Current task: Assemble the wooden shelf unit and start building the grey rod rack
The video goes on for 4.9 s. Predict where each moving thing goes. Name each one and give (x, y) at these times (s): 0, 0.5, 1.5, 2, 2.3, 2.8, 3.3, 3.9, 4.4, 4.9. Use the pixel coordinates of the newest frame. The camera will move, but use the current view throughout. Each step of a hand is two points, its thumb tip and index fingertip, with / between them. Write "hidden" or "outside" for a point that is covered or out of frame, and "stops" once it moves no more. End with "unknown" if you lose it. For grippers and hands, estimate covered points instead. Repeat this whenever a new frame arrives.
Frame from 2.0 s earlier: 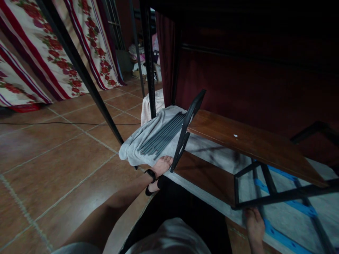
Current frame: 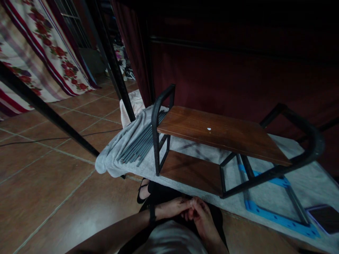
left hand: (192, 200)/(190, 219) (191, 198)/(189, 214) (185, 207)/(183, 205) (191, 208)/(185, 208) (191, 206)/(186, 204) (190, 206)/(186, 202) (191, 204)/(184, 201) (192, 202)/(189, 207) (189, 206)/(186, 209) (152, 169)/(149, 176)
right hand: (194, 200)/(193, 210) (192, 198)/(190, 208) (188, 203)/(184, 207) (191, 203)/(190, 210) (193, 201)/(192, 206) (192, 203)/(192, 207) (192, 203)/(192, 206) (194, 200)/(192, 206) (196, 200)/(193, 206) (232, 204)/(229, 211)

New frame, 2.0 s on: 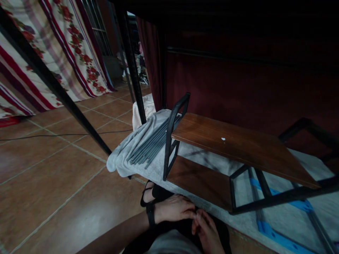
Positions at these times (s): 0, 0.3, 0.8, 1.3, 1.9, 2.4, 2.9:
left hand: (198, 220)/(191, 218) (198, 218)/(193, 214) (197, 217)/(192, 212) (197, 215)/(191, 211) (199, 214)/(196, 218) (197, 217)/(192, 220) (160, 173)/(156, 180)
right hand: (198, 214)/(196, 222) (200, 212)/(198, 217) (199, 214)/(199, 218) (200, 214)/(199, 217) (202, 212)/(199, 218) (204, 211)/(200, 218) (243, 222)/(240, 230)

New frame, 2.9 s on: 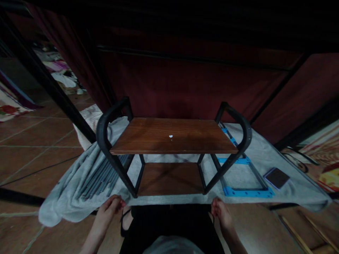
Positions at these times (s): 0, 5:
right hand: (213, 199)/(213, 206) (197, 163)/(202, 167)

